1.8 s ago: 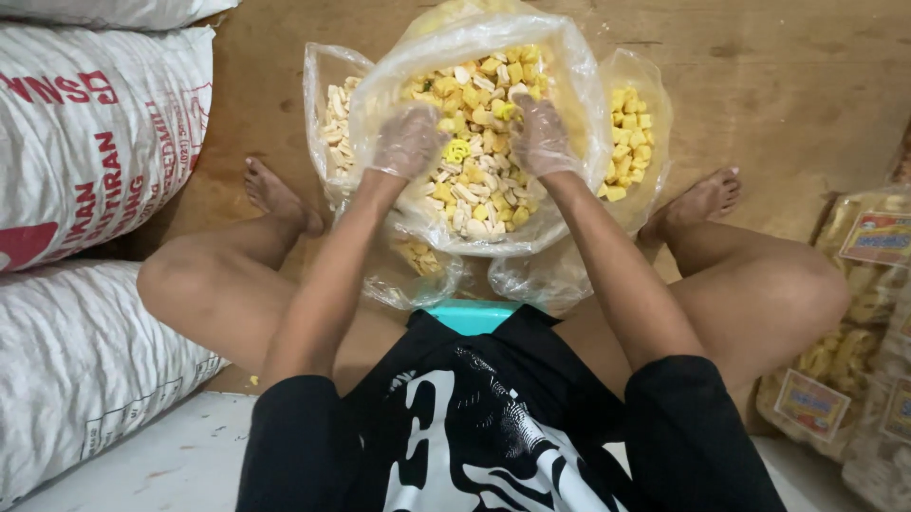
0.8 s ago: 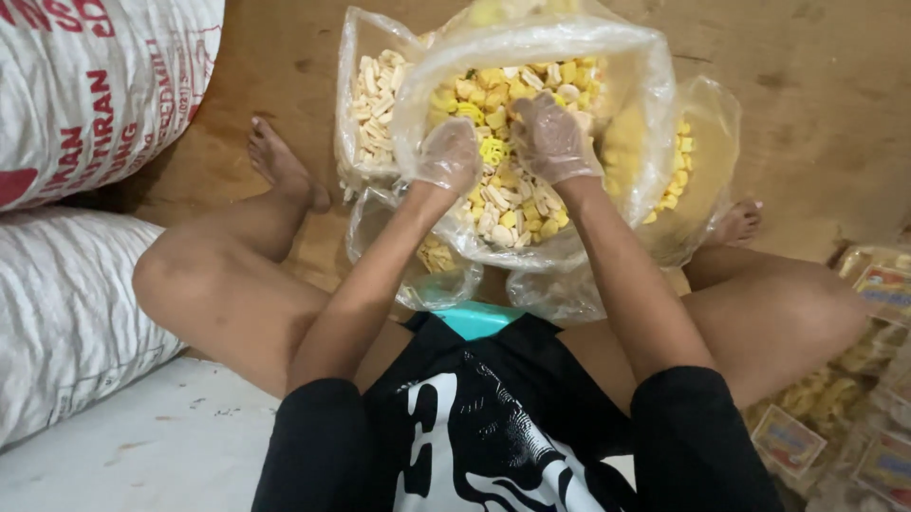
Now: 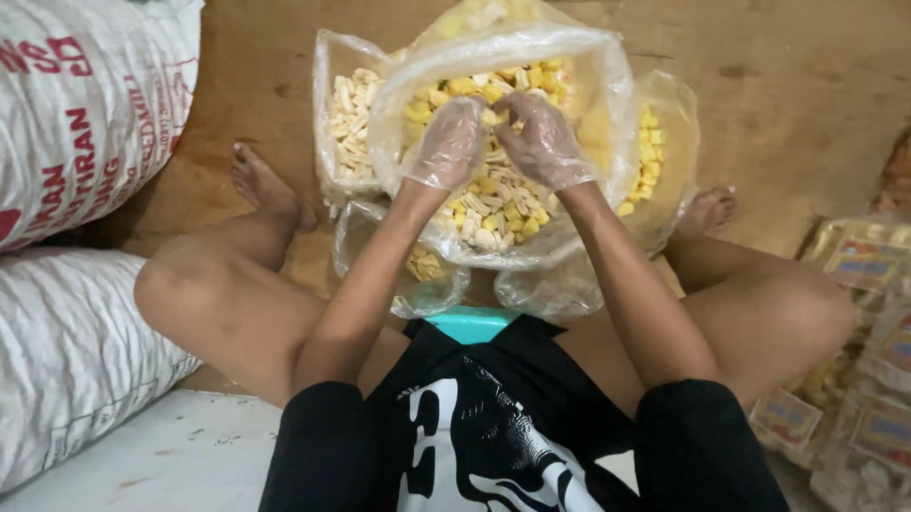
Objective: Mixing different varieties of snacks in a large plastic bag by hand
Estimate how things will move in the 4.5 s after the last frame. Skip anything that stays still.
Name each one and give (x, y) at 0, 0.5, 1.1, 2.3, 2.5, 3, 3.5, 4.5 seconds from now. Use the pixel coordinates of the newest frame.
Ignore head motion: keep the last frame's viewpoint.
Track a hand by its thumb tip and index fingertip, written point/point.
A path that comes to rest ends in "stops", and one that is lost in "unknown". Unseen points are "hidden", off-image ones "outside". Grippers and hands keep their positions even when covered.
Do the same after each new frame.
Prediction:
handful of yellow snack cubes: (494, 118) (574, 124) (679, 169) hidden hidden hidden hidden hidden
left hand: (492, 139)/(492, 126) (563, 131)/(583, 110) (647, 154)/(655, 166) (501, 140)/(492, 149) (461, 167)/(460, 176) (453, 172)/(452, 175) (453, 177)/(452, 178) (483, 192)/(482, 194)
right hand: (501, 127)/(496, 110) (585, 128)/(576, 120) (685, 175)/(694, 174) (551, 148)/(540, 161) (496, 173)/(499, 176) (474, 180)/(482, 175) (525, 165)/(521, 172) (492, 177)/(500, 177)

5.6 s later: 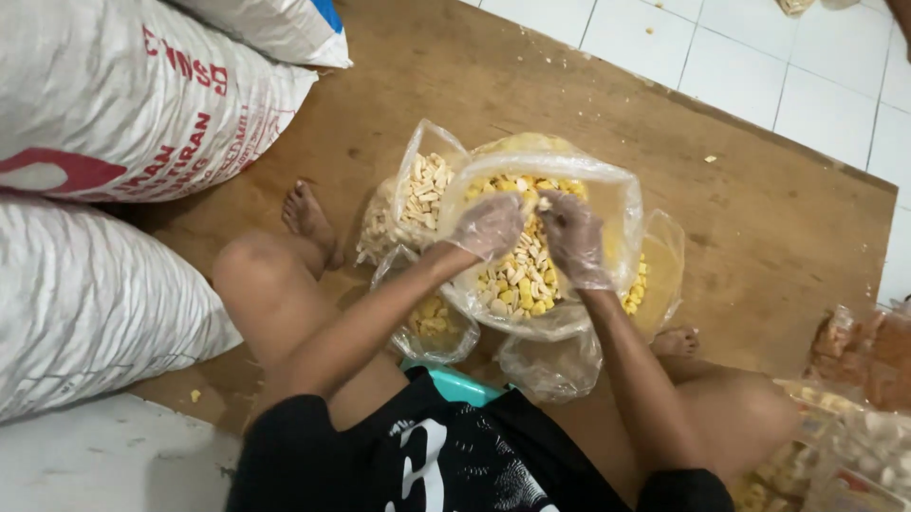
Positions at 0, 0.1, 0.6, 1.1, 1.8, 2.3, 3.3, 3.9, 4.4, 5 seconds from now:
handful of white snack sticks: (541, 203) (553, 203) (538, 210) (488, 138) hidden hidden hidden hidden hidden hidden
left hand: (509, 235)/(507, 241) (501, 218)/(500, 225) (500, 199)/(501, 207) (474, 153)/(475, 161) (417, 143)/(419, 150) (491, 165)/(490, 171) (494, 243)/(492, 242) (509, 197)/(512, 211) (495, 219)/(494, 215) (472, 234)/(465, 236)
right hand: (533, 213)/(536, 207) (545, 210)/(544, 199) (529, 224)/(525, 203) (487, 145)/(479, 126) (487, 130)/(481, 120) (552, 223)/(555, 218) (520, 259)/(521, 248) (530, 242)/(531, 230) (490, 237)/(490, 228) (505, 239)/(502, 224)

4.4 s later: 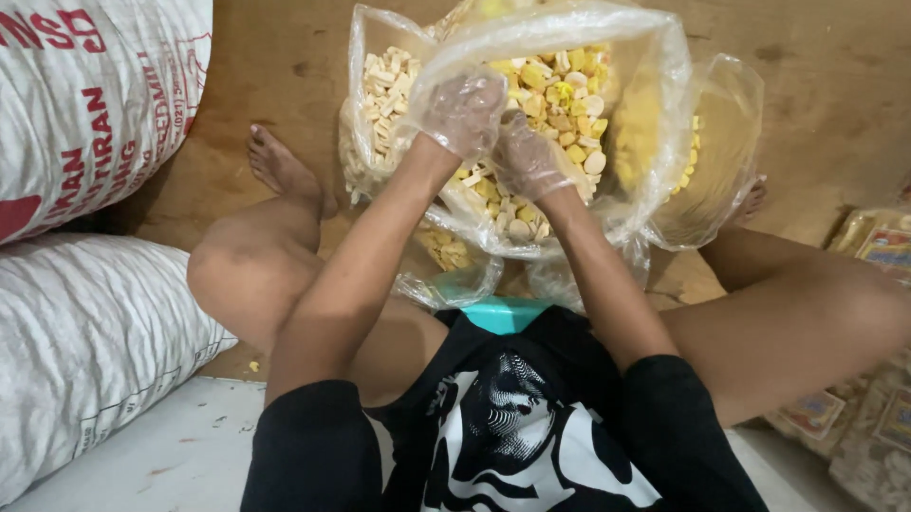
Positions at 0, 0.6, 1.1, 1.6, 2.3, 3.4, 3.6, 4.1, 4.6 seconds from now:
handful of bright yellow snack pieces: hidden hidden (540, 97) (609, 116) (722, 163) hidden hidden hidden hidden
left hand: (495, 126)/(492, 120) (471, 151)/(463, 155) (495, 92)/(510, 91) (606, 130)/(600, 120) (696, 156)/(681, 162) (510, 92)/(530, 89) (502, 98)/(517, 98) (491, 180)/(488, 179) (494, 186)/(489, 179)
right hand: (494, 149)/(492, 137) (513, 146)/(505, 128) (553, 116)/(544, 98) (622, 142)/(621, 124) (744, 184)/(741, 188) (604, 139)/(591, 126) (575, 127)/(573, 129) (521, 179)/(529, 175) (527, 184)/(527, 172)

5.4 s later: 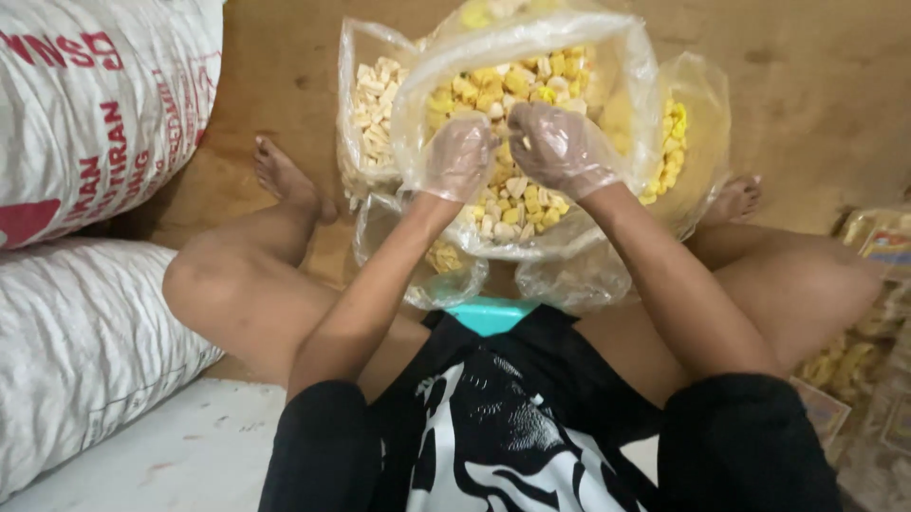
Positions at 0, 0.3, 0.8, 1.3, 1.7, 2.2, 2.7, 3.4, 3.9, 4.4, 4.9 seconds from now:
handful of white snack sticks: (505, 132) (513, 118) (480, 57) (353, 23) hidden hidden hidden hidden hidden hidden hidden
left hand: (496, 129)/(492, 141) (503, 119)/(501, 130) (469, 48)/(482, 51) (333, 14)/(340, 14) (331, 42)/(341, 42) (521, 60)/(526, 76) (481, 125)/(474, 120) (462, 111)/(460, 116) (473, 140)/(467, 143) (479, 152)/(470, 157) (465, 154)/(459, 148)
right hand: (512, 139)/(514, 130) (524, 118)/(521, 119) (466, 65)/(470, 44) (346, 48)/(333, 20) (358, 52)/(363, 39) (519, 77)/(514, 79) (483, 149)/(480, 134) (465, 144)/(463, 120) (473, 136)/(473, 121) (475, 152)/(479, 152) (477, 137)/(492, 138)

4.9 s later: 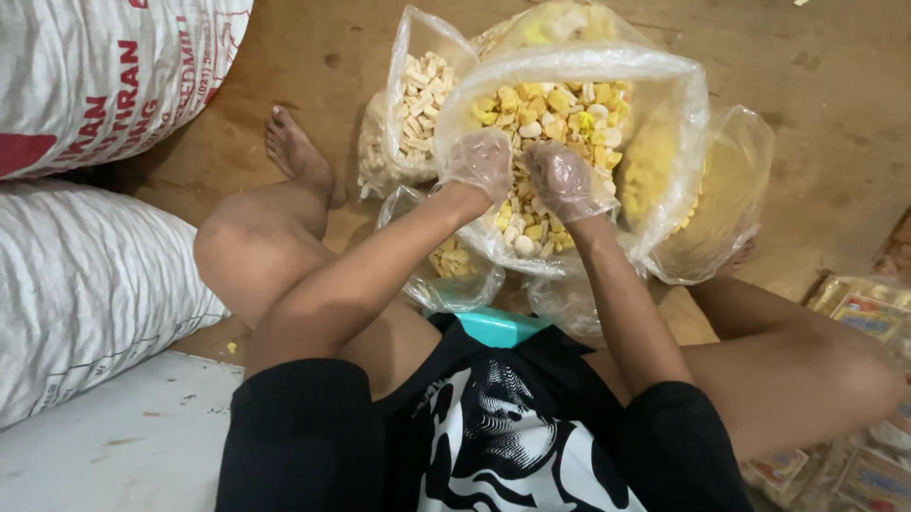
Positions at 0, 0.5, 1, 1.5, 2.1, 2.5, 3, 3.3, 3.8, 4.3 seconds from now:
handful of white snack sticks: hidden hidden (539, 112) (478, 32) (426, 44) hidden hidden hidden hidden hidden
left hand: (504, 175)/(499, 168) (486, 165)/(488, 168) (524, 143)/(524, 144) (464, 72)/(471, 59) (408, 46)/(403, 67) (414, 50)/(428, 56) (529, 81)/(536, 97) (540, 108)/(543, 121) (491, 188)/(486, 189) (494, 188)/(491, 193)
right hand: (521, 162)/(535, 164) (503, 159)/(520, 159) (519, 116)/(533, 106) (478, 28)/(483, 35) (431, 34)/(426, 27) (457, 35)/(453, 27) (562, 81)/(562, 89) (569, 97)/(565, 103) (553, 181)/(545, 169) (541, 186)/(537, 174)

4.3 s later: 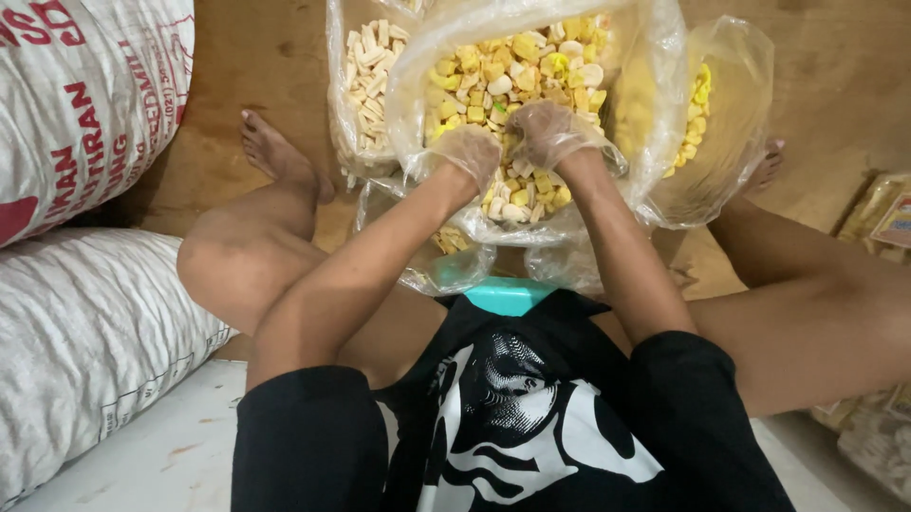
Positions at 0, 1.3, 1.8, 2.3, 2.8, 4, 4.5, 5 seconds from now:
handful of yellow snack cubes: hidden hidden (551, 97) (587, 95) (806, 1) hidden hidden hidden
left hand: (475, 164)/(474, 169) (508, 128)/(498, 140) (545, 107)/(553, 101) (582, 100)/(589, 70) outside (689, 93)/(712, 76) (549, 78)/(559, 87) (512, 181)/(509, 163)
right hand: (522, 155)/(516, 142) (515, 134)/(518, 114) (552, 105)/(548, 96) (602, 95)/(594, 86) (821, 20)/outside (724, 121)/(756, 112) (590, 106)/(609, 95) (570, 173)/(571, 145)

